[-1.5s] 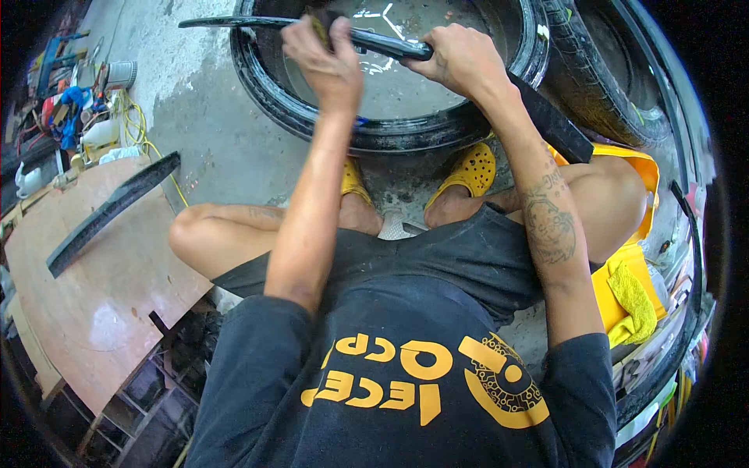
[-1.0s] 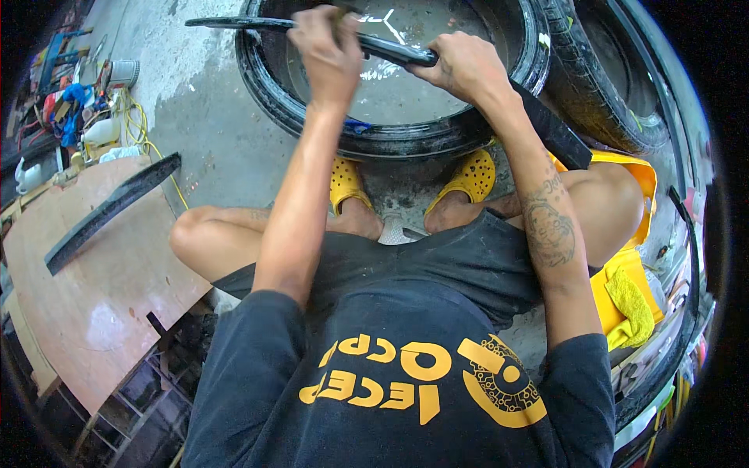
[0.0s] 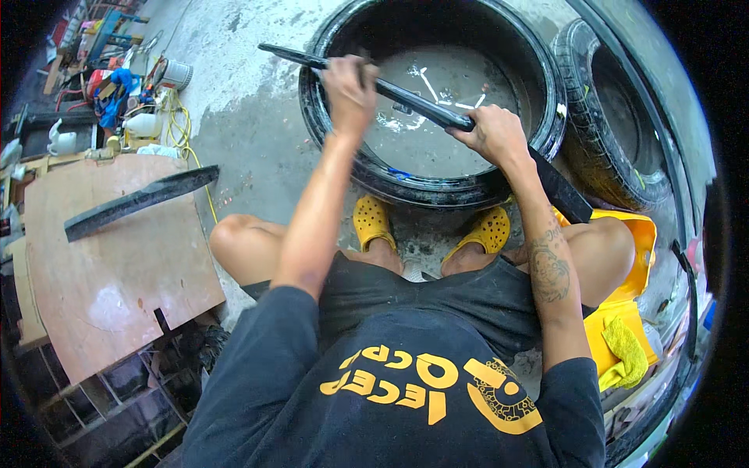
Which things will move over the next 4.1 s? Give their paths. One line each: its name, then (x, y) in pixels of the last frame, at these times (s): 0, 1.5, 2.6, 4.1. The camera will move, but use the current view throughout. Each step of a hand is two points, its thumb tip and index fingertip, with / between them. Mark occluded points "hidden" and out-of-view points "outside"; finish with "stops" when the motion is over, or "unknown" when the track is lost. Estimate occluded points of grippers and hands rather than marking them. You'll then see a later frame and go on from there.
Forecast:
long black plastic car trim piece: (451, 119) (453, 110) (453, 110) (433, 139)
folded black sandpaper pad: (362, 66) (286, 159) (432, 52) (372, 107)
left hand: (378, 69)/(364, 65) (295, 148)/(293, 143) (457, 57)/(447, 62) (401, 112)/(383, 108)
right hand: (453, 133)/(469, 127) (599, 235)/(589, 236) (484, 83)/(497, 81) (446, 154)/(446, 133)

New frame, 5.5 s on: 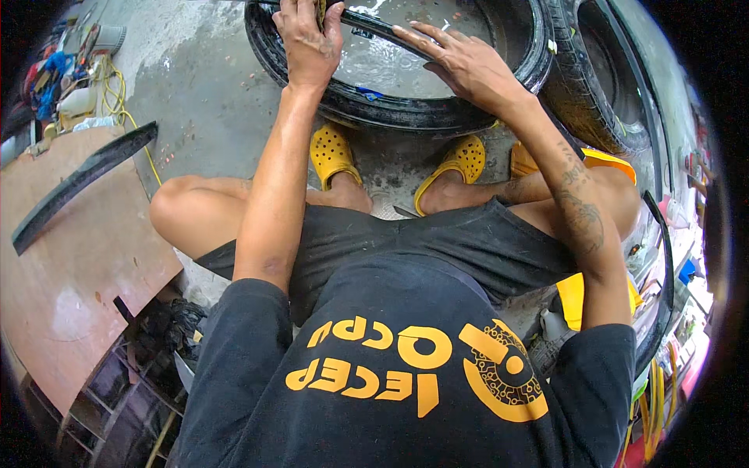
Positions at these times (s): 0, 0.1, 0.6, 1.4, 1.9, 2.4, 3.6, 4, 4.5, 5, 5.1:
long black plastic car trim piece: (410, 42) (409, 43) (412, 44) (430, 43) (436, 41) (439, 39) (437, 51) (431, 43) (425, 44) (422, 42) (430, 46)
folded black sandpaper pad: (322, 12) (321, 14) (320, 15) (378, 11) (412, 22) (420, 19) (415, 29) outside outside outside (400, 29)
left hand: (337, 3)/outside (337, 2)/outside (339, 1)/outside (406, 8)/(389, 3) (437, 23)/(408, 11) (444, 19)/(410, 10) (426, 24)/(407, 18) (417, 14)/(398, 9) outside (375, 3)/(356, 1) (400, 21)/(383, 16)
right hand: (428, 63)/(397, 27) (430, 63)/(398, 29) (419, 68)/(411, 38) (435, 60)/(460, 52) (436, 51)/(456, 46) (432, 47)/(454, 42) (438, 55)/(450, 51) (437, 55)/(450, 53) (428, 57)/(451, 51) stops

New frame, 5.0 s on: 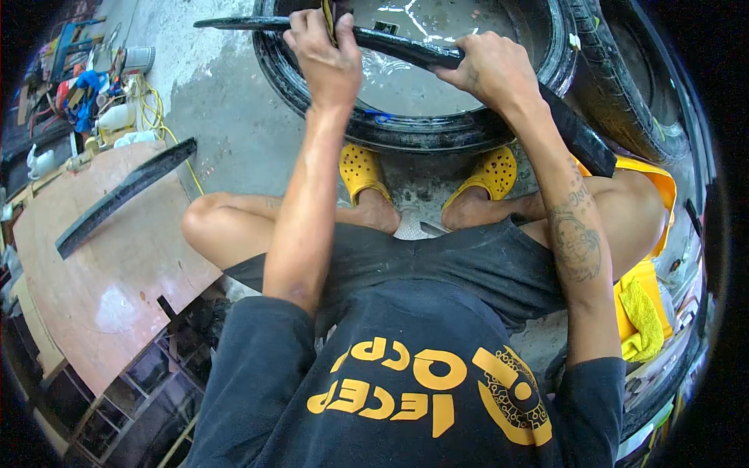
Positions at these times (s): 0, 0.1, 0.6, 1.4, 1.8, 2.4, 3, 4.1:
long black plastic car trim piece: (431, 55) (439, 59) (432, 56) (404, 42) (410, 41) (410, 50) (415, 54) (392, 61)
folded black sandpaper pad: (332, 20) (402, 47) (379, 41) (307, 8) (316, 19) (363, 43) (376, 48) (278, 36)
left hand: (371, 22)/(352, 22) (399, 38)/(381, 34) (400, 44)/(382, 38) (330, 4)/(305, 5) (339, 14)/(320, 17) (368, 31)/(349, 32) (368, 32)/(346, 36) (319, 33)/(307, 35)
right hand: (441, 69)/(467, 59) (442, 71)/(469, 60) (439, 69)/(465, 58) (397, 47)/(418, 33) (413, 47)/(429, 38) (416, 55)/(430, 49) (425, 51)/(426, 57) (425, 68)/(427, 71)

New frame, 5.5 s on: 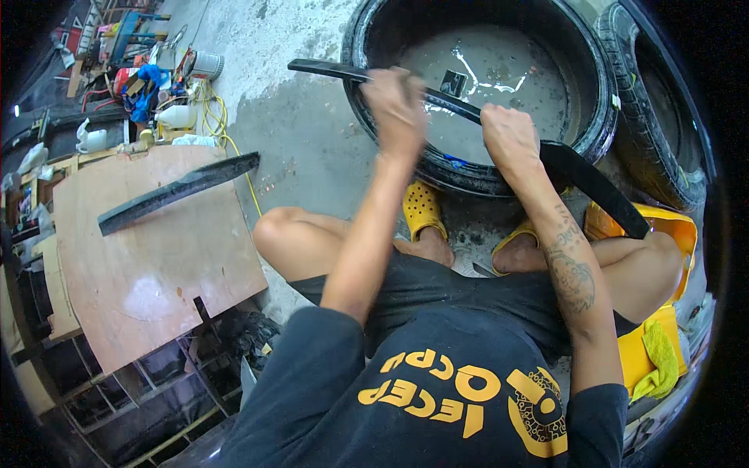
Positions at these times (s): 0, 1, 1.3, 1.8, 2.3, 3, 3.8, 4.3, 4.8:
long black plastic car trim piece: (470, 112) (468, 110) (470, 107) (478, 108) (483, 105) (478, 101) (480, 104) (515, 102) (515, 102)
folded black sandpaper pad: (404, 82) (361, 58) (360, 67) (419, 84) (440, 87) (378, 65) (328, 102) (329, 142) (353, 133)
left hand: (417, 80)/(399, 79) (396, 63)/(378, 68) (388, 72)/(378, 73) (434, 87)/(422, 82) (444, 87)/(429, 80) (393, 61)/(379, 63) (340, 87)/(342, 87) (339, 135)/(340, 132) (360, 124)/(356, 117)
right hand: (489, 119)/(490, 122) (487, 114)/(489, 119) (487, 115)/(489, 120) (494, 115)/(496, 118) (495, 110)/(499, 114) (497, 109)/(500, 111) (480, 114)/(497, 107) (611, 122)/(617, 97) (650, 238)/(651, 237)

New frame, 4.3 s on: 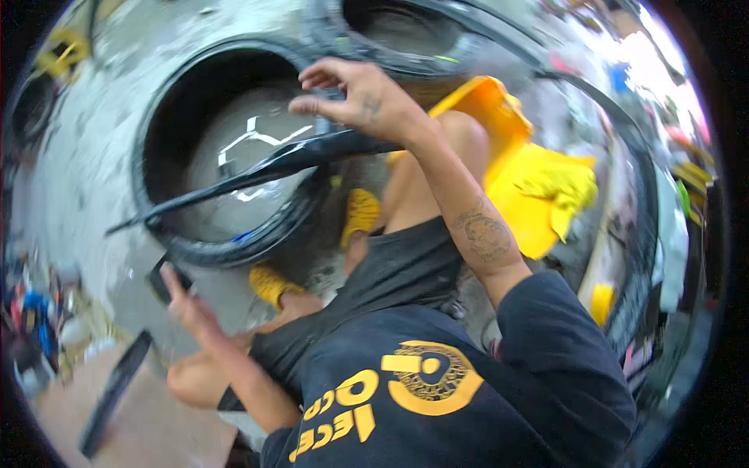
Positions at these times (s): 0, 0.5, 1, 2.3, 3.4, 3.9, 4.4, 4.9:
folded black sandpaper pad: (169, 280) (175, 263) (207, 220) (242, 169) (232, 205) (227, 204) (228, 205) (219, 210)
left hand: (169, 270)/(172, 267) (174, 254)/(172, 250) (212, 199)/(209, 195) (262, 192)/(256, 178) (193, 213)/(212, 186) (192, 215)/(208, 187) (196, 215)/(209, 191) (200, 209)/(209, 191)
right hand: (300, 110)/(310, 82) (478, 135)/(480, 133) (495, 120)/(483, 114) (235, 152)/(236, 151) (231, 192)/(213, 179) (228, 192)/(213, 179) (230, 191)/(219, 186) (228, 182)/(232, 174)

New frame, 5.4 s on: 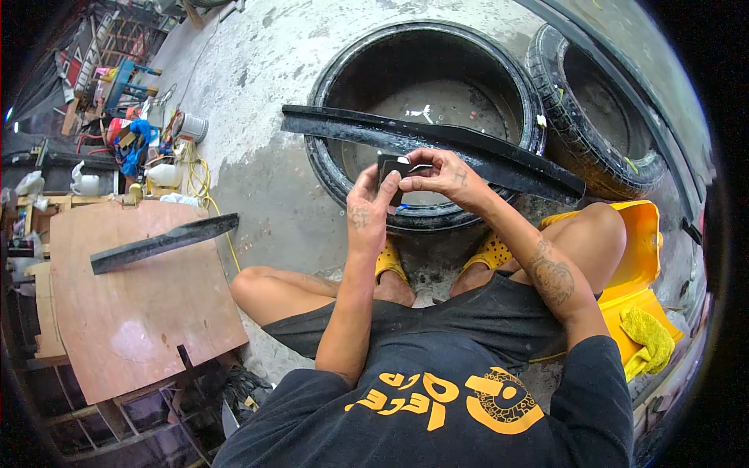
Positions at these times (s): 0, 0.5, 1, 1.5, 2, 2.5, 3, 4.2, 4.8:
long black plastic car trim piece: (435, 140) (435, 140) (435, 140) (437, 143) (434, 153) (432, 161) (427, 160) (419, 153) (425, 148)
folded black sandpaper pad: (392, 178) (391, 184) (393, 182) (366, 145) (379, 140) (353, 140) (327, 136) (353, 164) (380, 146)
left hand: (394, 174)/(386, 160) (396, 187)/(390, 178) (403, 185)/(390, 174) (378, 144)/(366, 140) (382, 135)/(368, 132) (370, 138)/(362, 133) (337, 135)/(321, 129) (367, 158)/(356, 150) (374, 138)/(365, 130)
right hand: (405, 184)/(402, 168) (402, 188)/(397, 173) (412, 172)/(402, 160) (442, 145)/(462, 130) (434, 159)/(450, 149) (436, 168)/(449, 162) (417, 170)/(433, 160) (412, 154)/(416, 153) (415, 152)/(415, 143)

